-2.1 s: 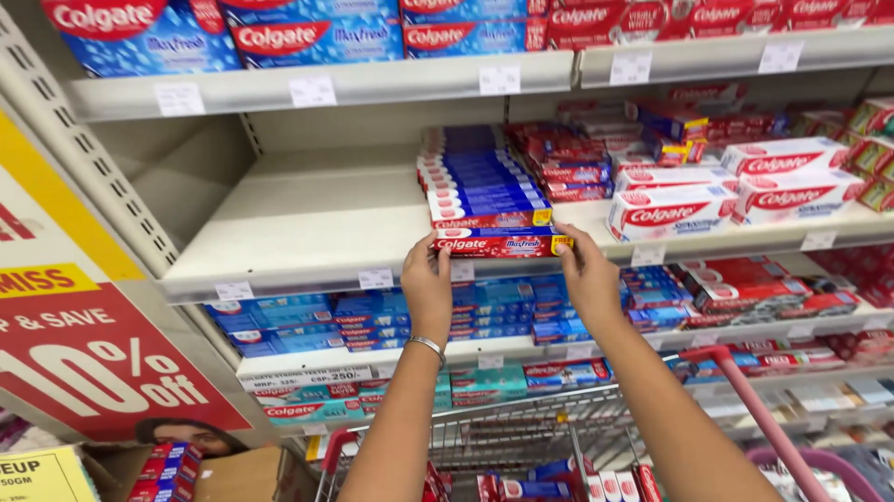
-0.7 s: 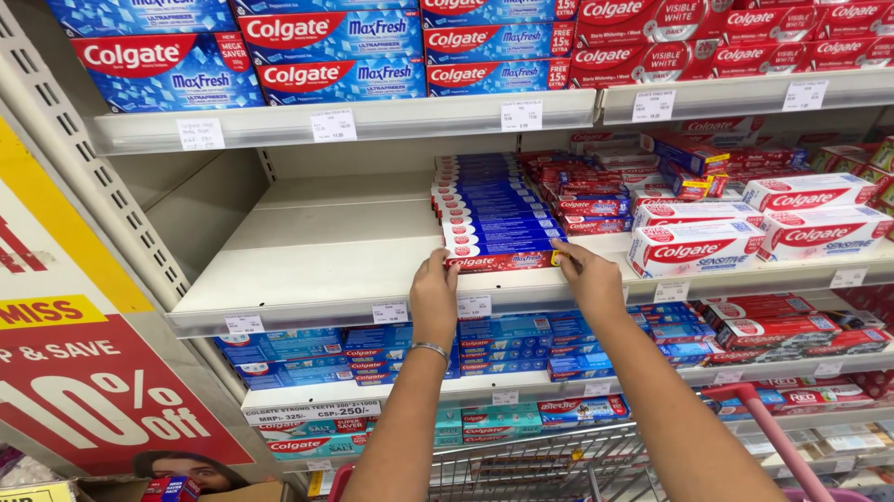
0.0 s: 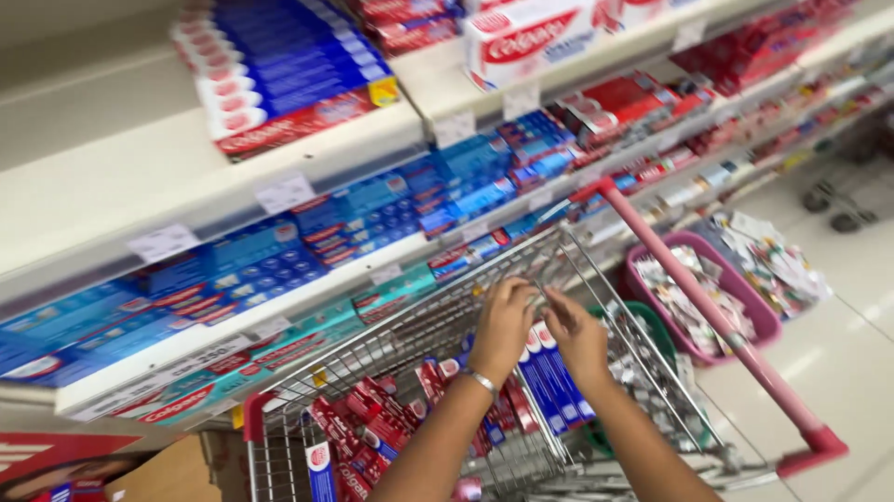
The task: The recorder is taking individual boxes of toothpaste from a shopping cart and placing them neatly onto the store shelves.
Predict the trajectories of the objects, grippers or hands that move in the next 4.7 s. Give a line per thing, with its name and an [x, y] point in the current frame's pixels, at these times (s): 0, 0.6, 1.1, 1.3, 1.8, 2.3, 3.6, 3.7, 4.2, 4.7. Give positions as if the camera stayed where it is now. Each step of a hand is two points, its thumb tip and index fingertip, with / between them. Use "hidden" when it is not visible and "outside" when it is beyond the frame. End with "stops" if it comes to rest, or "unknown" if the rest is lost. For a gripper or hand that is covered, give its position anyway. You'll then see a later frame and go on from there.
red and blue Colgate toothpaste box: hidden [563, 379] [565, 380] [568, 376] [569, 333] [487, 263] [324, 177] [325, 176] [318, 172] [315, 162]
left hand: [532, 308]/[534, 292] [559, 347]/[558, 338] [565, 343]/[548, 320] [562, 332]/[550, 313] [534, 279]/[524, 280] [406, 270]/[402, 257] [227, 219]/[210, 185] [224, 216]/[219, 193] [229, 217]/[187, 189] [524, 314]/[516, 284]
right hand: [545, 313]/[548, 290] [598, 407]/[605, 400] [587, 406]/[590, 407] [603, 401]/[602, 404] [620, 351]/[620, 344] [562, 278]/[559, 255] [386, 152]/[375, 134] [382, 150]/[373, 132] [393, 158]/[383, 122] [546, 290]/[548, 266]

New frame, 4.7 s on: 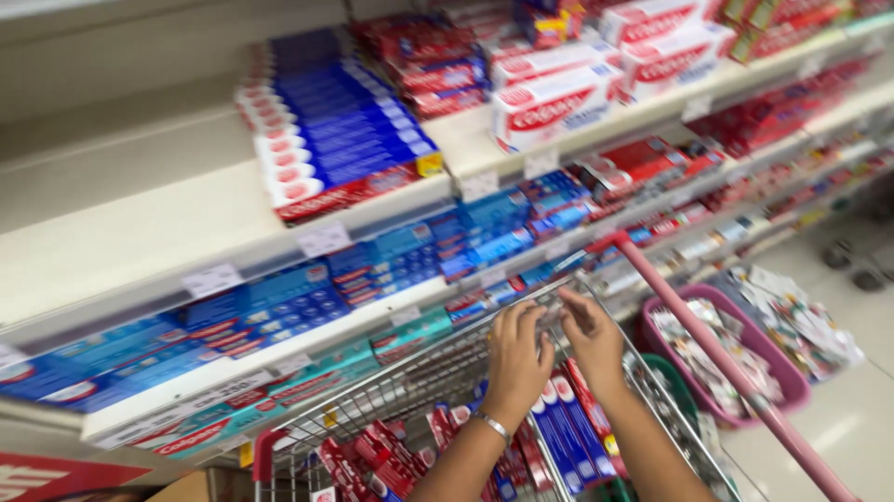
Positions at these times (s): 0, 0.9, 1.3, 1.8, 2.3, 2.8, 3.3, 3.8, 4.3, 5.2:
red and blue Colgate toothpaste box: [583, 425] [572, 427] [572, 430] [587, 384] [515, 307] [358, 214] [318, 137] [310, 129] [290, 106] [290, 106]
left hand: [543, 333]/[536, 305] [550, 389]/[539, 373] [548, 376]/[539, 368] [555, 332]/[546, 325] [446, 298]/[429, 266] [269, 246]/[249, 197] [247, 167]/[233, 135] [244, 155]/[243, 131] [360, 177]/[316, 116] [563, 376]/[563, 368]
right hand: [563, 314]/[564, 291] [571, 473]/[582, 469] [588, 460]/[592, 463] [632, 401]/[622, 404] [592, 314]/[594, 288] [460, 207]/[453, 162] [386, 123]/[374, 95] [368, 115]/[358, 91] [435, 148]/[418, 121] [615, 462]/[624, 454]

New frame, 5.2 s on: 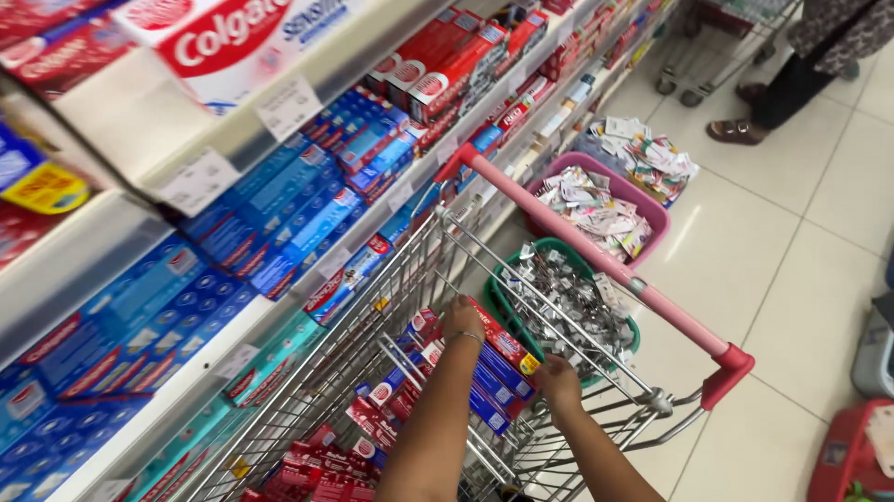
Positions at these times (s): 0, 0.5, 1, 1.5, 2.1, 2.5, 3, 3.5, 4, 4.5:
red and blue Colgate toothpaste box: [503, 339] [505, 344] [440, 271] outside outside outside stops
red and blue Colgate toothpaste box: [503, 370] [503, 370] [503, 370] [503, 370] [503, 370] [503, 370] [503, 370] [495, 372] [495, 374] [478, 345]
left hand: [469, 309]/[467, 300] [473, 312]/[459, 292] [406, 274]/[355, 244] outside outside outside [418, 347]/[421, 315] [463, 329]/[449, 313] [465, 322]/[449, 320] [431, 302]/[423, 302]
right hand: [537, 371]/[544, 358] [535, 372]/[531, 367] [500, 310]/[503, 285] [223, 192]/[221, 107] outside outside [457, 311]/[455, 284] [525, 381]/[526, 374] [527, 395]/[531, 391] [528, 353]/[538, 345]

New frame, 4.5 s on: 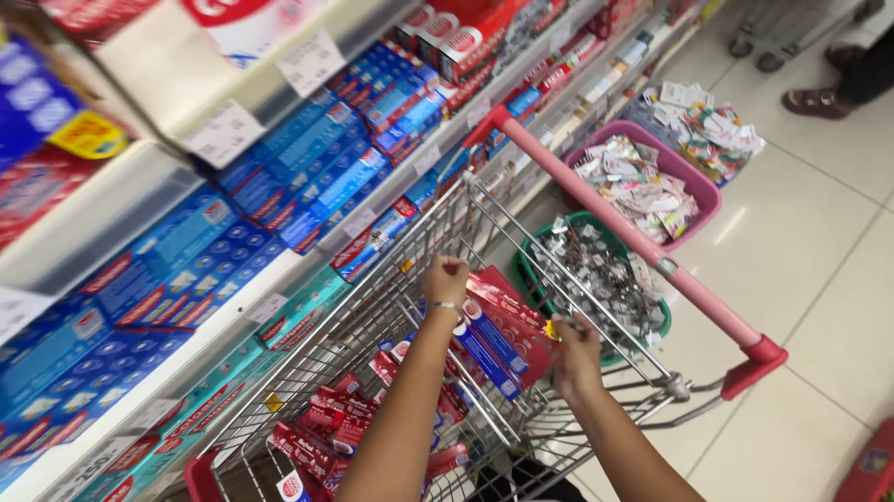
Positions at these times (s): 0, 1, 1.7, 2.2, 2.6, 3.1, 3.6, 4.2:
red and blue Colgate toothpaste box: [508, 307] [142, 326] outside outside outside outside stops
red and blue Colgate toothpaste box: [497, 339] [497, 339] [497, 339] [497, 339] [497, 339] [497, 339] [497, 339] [520, 345]
left hand: [466, 263]/[458, 263] [63, 384]/[43, 363] outside outside outside [269, 311]/[213, 289] [519, 306]/[510, 294] [503, 302]/[487, 289]
right hand: [557, 318]/[568, 312] [237, 256]/[275, 141] [21, 151]/outside [35, 140]/outside [19, 143]/outside [377, 246]/[385, 212] [545, 359]/[553, 350] [548, 361]/[541, 367]

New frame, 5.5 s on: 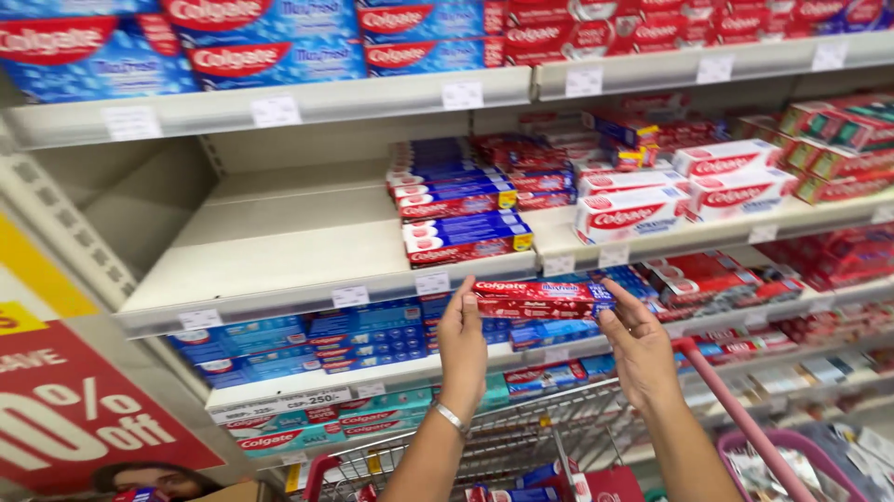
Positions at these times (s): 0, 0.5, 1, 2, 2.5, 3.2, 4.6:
red and blue Colgate toothpaste box: [542, 298] [470, 232] [455, 213] [449, 216] stops
red and blue Colgate toothpaste box: outside outside outside outside outside outside [488, 283]
left hand: [470, 293]/[474, 278] [416, 249]/[407, 231] [412, 225]/[409, 211] [605, 399]/[610, 383] outside/[607, 486] [595, 474]/[587, 469] [427, 296]/[414, 263]
right hand: [606, 313]/[609, 285] [529, 227]/[537, 195] [504, 215]/[499, 194] [618, 371]/[619, 358] outside outside [561, 282]/[563, 257]

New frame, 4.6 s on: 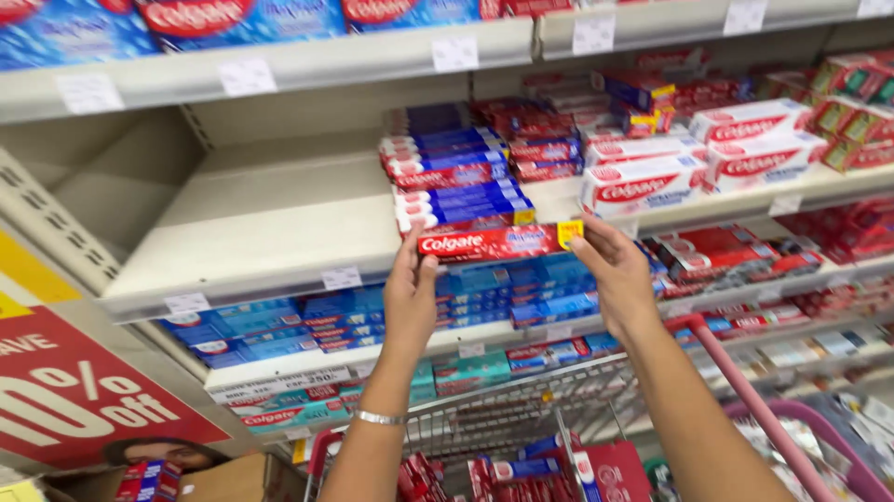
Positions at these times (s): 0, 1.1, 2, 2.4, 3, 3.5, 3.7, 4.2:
red and blue Colgate toothpaste box: [500, 243] [438, 190] stops
red and blue Colgate toothpaste box: [585, 474] [585, 474] [585, 474] [674, 475] [679, 439] [653, 374] [593, 354] [441, 227]
left hand: [435, 257]/[421, 223] [470, 242]/[450, 211] [626, 496]/[615, 474] [614, 482]/[597, 463] [631, 425]/[617, 405] [571, 359]/[562, 326] [508, 338]/[498, 298] [368, 254]/[356, 223]
right hand: [579, 244]/[582, 217] [579, 215]/[579, 199] outside outside outside [675, 423]/[673, 404] [658, 364]/[655, 351] [528, 222]/[534, 184]

